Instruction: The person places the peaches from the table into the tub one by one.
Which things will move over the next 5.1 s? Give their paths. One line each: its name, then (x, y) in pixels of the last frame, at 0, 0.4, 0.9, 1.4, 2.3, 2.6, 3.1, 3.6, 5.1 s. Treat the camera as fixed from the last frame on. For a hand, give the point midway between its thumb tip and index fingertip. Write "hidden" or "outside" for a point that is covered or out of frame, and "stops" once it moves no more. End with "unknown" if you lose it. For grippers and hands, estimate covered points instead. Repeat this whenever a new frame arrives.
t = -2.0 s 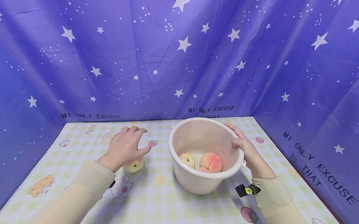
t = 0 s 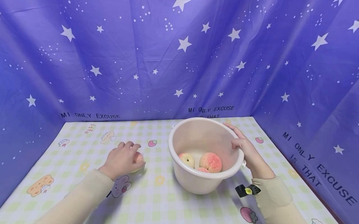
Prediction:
pink and yellow peach: (134, 162) (134, 162) (134, 162) (134, 162) (134, 162) (134, 161) (134, 160) (134, 159) (141, 147)
left hand: (144, 154) (145, 157) (146, 159) (146, 160) (146, 162) (146, 162) (145, 161) (145, 159) (152, 146)

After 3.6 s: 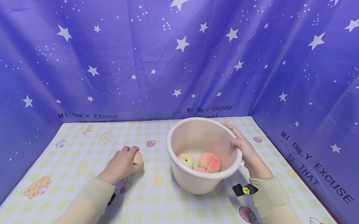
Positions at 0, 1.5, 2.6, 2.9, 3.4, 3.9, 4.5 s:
pink and yellow peach: (132, 159) (139, 147) (145, 137) (147, 136) (149, 134) (151, 134) (157, 132)
left hand: (143, 159) (151, 147) (158, 136) (160, 136) (161, 133) (163, 133) (169, 131)

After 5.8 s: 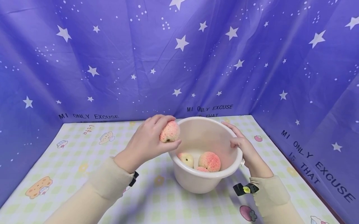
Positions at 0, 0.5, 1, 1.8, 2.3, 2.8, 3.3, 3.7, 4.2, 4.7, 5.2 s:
pink and yellow peach: (169, 132) (176, 132) (183, 132) (190, 133) (194, 133) (197, 135) (201, 138) (203, 139) (214, 161) stops
left hand: (181, 132) (188, 132) (196, 132) (202, 133) (206, 135) (209, 135) (213, 138) (214, 141) (214, 141) (212, 140) (209, 139)

